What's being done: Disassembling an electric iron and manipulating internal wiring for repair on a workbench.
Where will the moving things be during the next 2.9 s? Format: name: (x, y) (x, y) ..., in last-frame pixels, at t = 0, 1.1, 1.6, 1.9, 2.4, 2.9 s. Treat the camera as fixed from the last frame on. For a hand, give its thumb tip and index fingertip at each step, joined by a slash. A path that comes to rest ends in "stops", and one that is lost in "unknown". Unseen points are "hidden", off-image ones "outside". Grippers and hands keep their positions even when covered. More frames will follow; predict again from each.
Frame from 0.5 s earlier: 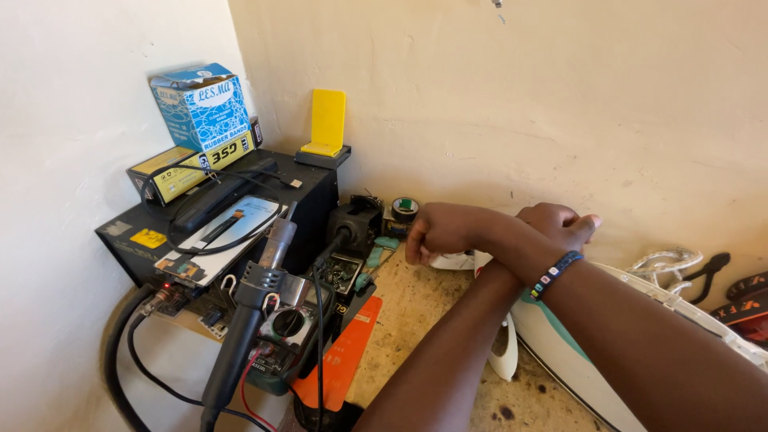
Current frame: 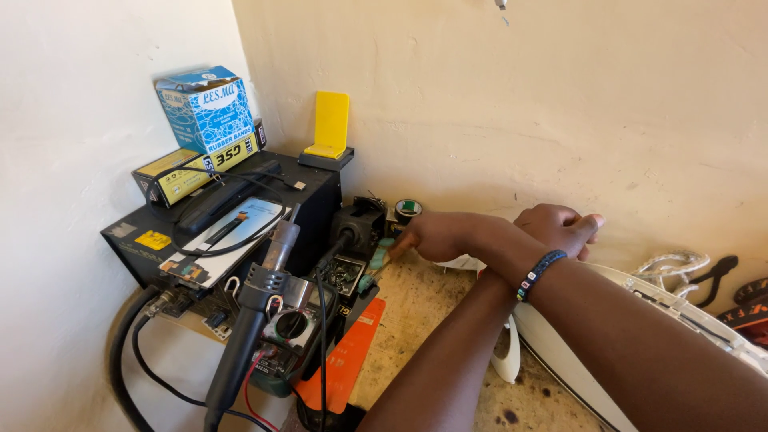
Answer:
metal pin with teal plastic knob: (370, 281) (370, 281) (370, 281) (369, 295) (397, 308) hidden
flat teal plastic piece: (378, 258) (378, 258) (386, 269) (385, 274) (384, 283) (384, 289)
right hand: (421, 241)/(385, 257) (423, 236)/(388, 251) (417, 238)/(383, 255) (407, 271)/(374, 288) (416, 271)/(390, 286) (386, 293)/(372, 294)

